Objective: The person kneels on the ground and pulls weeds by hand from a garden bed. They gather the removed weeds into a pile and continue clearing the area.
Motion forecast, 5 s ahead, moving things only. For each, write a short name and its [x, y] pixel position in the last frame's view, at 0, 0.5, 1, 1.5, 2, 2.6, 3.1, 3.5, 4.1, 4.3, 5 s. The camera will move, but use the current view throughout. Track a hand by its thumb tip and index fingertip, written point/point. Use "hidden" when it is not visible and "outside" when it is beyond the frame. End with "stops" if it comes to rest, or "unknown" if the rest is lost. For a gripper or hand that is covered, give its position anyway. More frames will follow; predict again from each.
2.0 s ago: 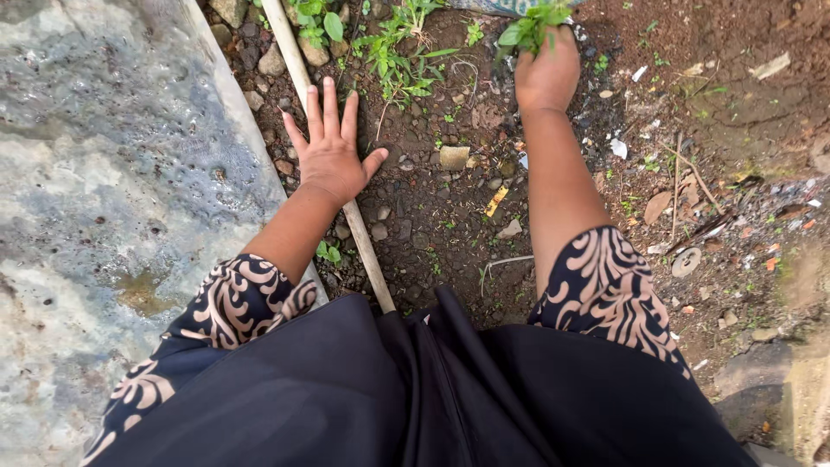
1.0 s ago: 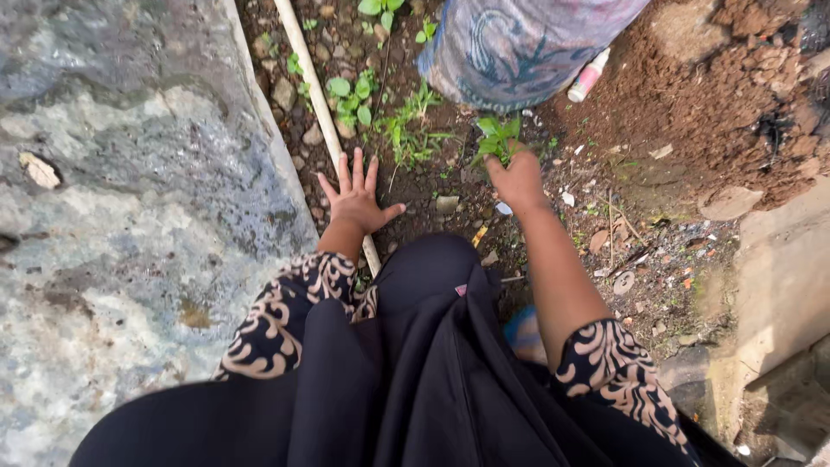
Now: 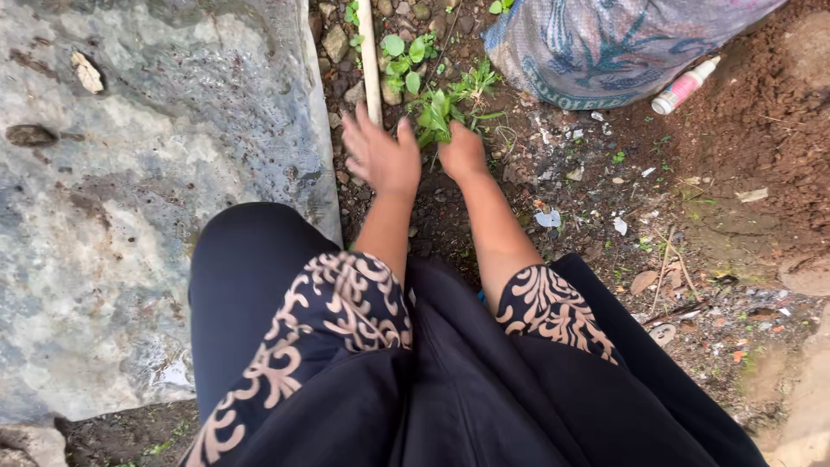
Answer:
bunch of green weeds: [436, 114] [497, 95] [493, 92] [494, 89] [495, 101] [449, 106] [508, 88] [455, 84] [480, 82] [500, 73] [472, 82]
left hand: [405, 121]/[354, 105] [434, 175]/[368, 145] [442, 179]/[370, 144] stops
right hand: [443, 142]/[448, 132] [481, 110]/[493, 101] [486, 106]/[490, 96] [482, 101]/[485, 88] [473, 116]/[477, 107] [443, 132]/[469, 111] [487, 101]/[487, 101] [443, 107]/[462, 99] [466, 100]/[468, 90] [483, 97]/[485, 83] [458, 101]/[461, 90]

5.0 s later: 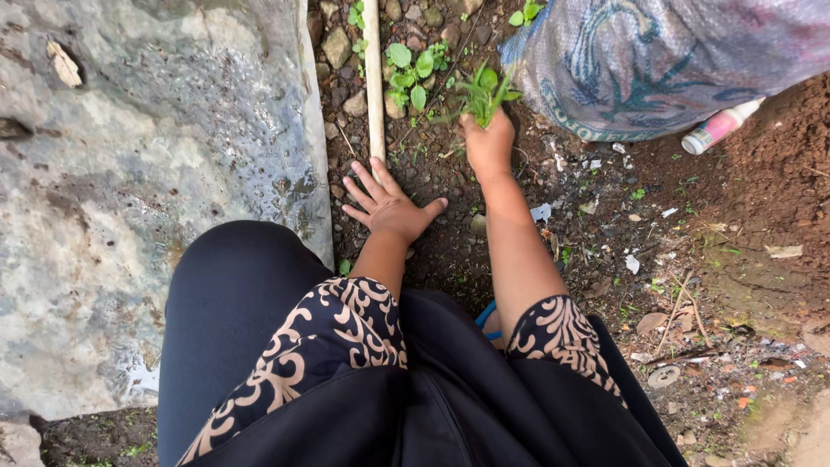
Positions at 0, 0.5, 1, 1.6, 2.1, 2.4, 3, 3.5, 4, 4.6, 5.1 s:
bunch of green weeds: [484, 96] [431, 140] [396, 145] [400, 64] [488, 82] [408, 116] [447, 34] [409, 48] [433, 65] outside [497, 27]
left hand: [449, 204]/[370, 156] [447, 206]/[368, 158] [445, 204]/[372, 163] [446, 210]/[368, 159] [445, 209]/[368, 157] [439, 207]/[366, 157] [430, 187]/[361, 125] [430, 189]/[363, 125] [429, 191]/[362, 128] [543, 182]/[482, 118] [446, 148]/[409, 86]
right hand: [467, 115]/[471, 104] [433, 160]/[437, 140] [425, 157]/[422, 140] [407, 87]/[410, 72] [477, 103]/[481, 85] [428, 132]/[428, 112] [441, 58]/[447, 43] [405, 67]/[410, 55] [427, 84]/[440, 68] outside [524, 14]/[531, 6]

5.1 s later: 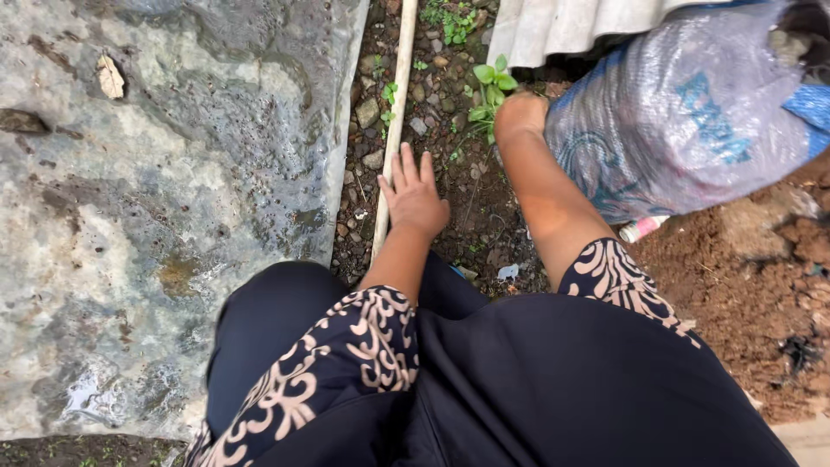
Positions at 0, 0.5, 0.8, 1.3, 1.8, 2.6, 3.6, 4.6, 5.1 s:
bunch of green weeds: [488, 117] [506, 86] [502, 82] [413, 56] [359, 61] [376, 74] [377, 39] [368, 83] [439, 19]
left hand: [444, 206]/[422, 151] [412, 210]/[401, 154] [416, 207]/[402, 152] [408, 208]/[404, 153] [410, 212]/[404, 155] [435, 217]/[414, 155] [429, 219]/[407, 161] [425, 188]/[397, 135] [420, 172]/[393, 115]
right hand: [510, 112]/[515, 107] [481, 93]/[511, 88] [483, 81]/[489, 83] [421, 78]/[426, 61] [385, 81]/[380, 59] [398, 88]/[390, 80] [389, 59]/[387, 52] [398, 86]/[394, 77] [447, 53]/[467, 17]

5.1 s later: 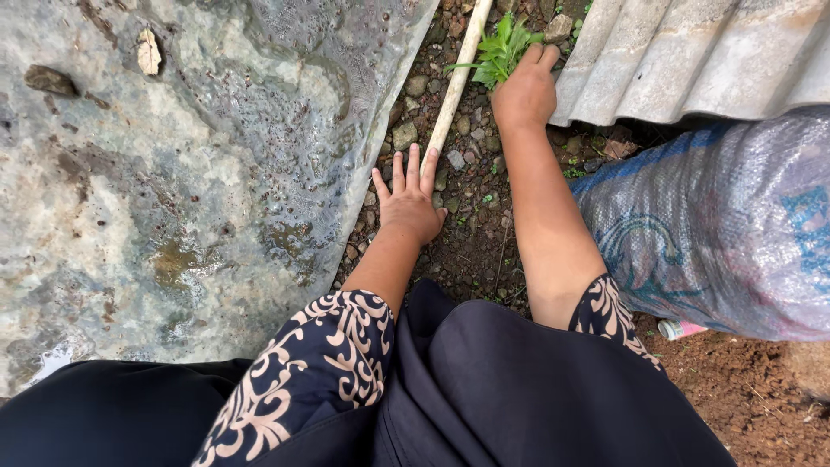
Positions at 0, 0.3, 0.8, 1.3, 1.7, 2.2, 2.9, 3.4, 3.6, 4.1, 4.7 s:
bunch of green weeds: [502, 53] [499, 46] [492, 20] [505, 47] outside outside [534, 57] [651, 2] outside outside outside
left hand: [447, 211]/[431, 146] [449, 209]/[432, 148] [449, 209]/[433, 150] [449, 210]/[432, 148] [448, 207]/[432, 148] [448, 210]/[432, 150] [450, 207]/[433, 147] [418, 217]/[413, 167] [228, 276]/[212, 251] outside/[165, 424] [160, 151]/[148, 74]
right hand: [503, 89]/[533, 56] [504, 79]/[510, 63] [497, 51]/[509, 30] [518, 81]/[535, 61] [479, 4]/outside [458, 6]/outside [517, 88]/[518, 84] [598, 62]/[618, 34] outside outside [412, 18]/[417, 1]

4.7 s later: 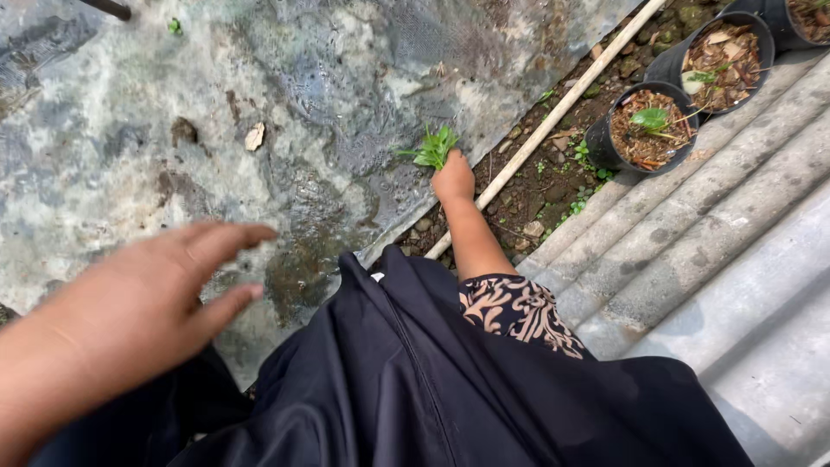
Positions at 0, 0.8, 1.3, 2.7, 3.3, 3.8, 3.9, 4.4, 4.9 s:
bunch of green weeds: [434, 148] [492, 67] [483, 84] stops
small weed sprig: hidden hidden hidden hidden hidden [579, 169] [578, 172] [559, 184] [549, 126]
left hand: [241, 296]/[251, 242] [399, 63]/[407, 33] [450, 35]/outside [449, 40]/outside [444, 43]/outside [448, 40]/outside stops
right hand: [441, 171]/[449, 161] [471, 82]/[509, 85] [567, 212]/[585, 205] [579, 201]/[583, 198] [592, 179]/[600, 181] [577, 161]/[583, 170] [578, 169]/[580, 172] [560, 169]/[563, 175] [546, 120]/[550, 120]

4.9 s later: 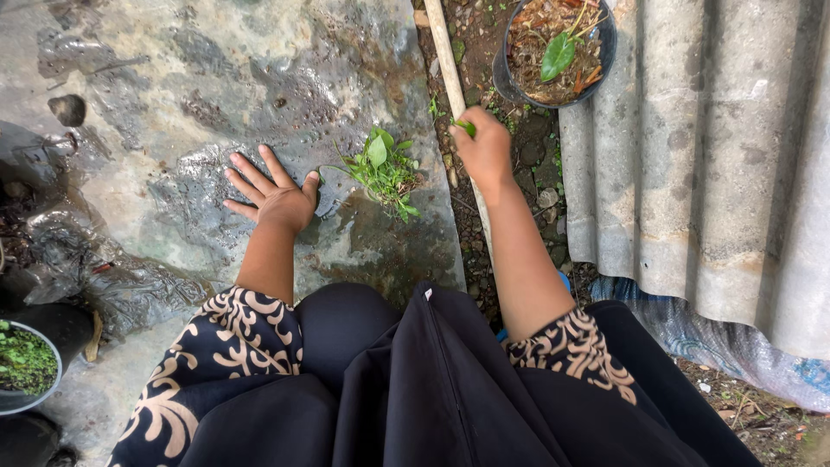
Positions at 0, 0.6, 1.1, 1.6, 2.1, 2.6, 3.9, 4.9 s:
bunch of green weeds: [384, 170] [384, 170] [385, 156] outside outside outside hidden outside
small weed sprig: [466, 127] [409, 149] hidden hidden hidden hidden hidden hidden
left hand: [315, 173]/[257, 146] [316, 174]/[262, 147] [315, 173]/[261, 148] [287, 187]/[245, 160] [299, 204]/[244, 162] [272, 127]/[238, 118] unknown
right hand: [457, 125]/[461, 122] [402, 159]/[407, 140] [403, 173]/[393, 144] [537, 32]/outside outside outside unknown

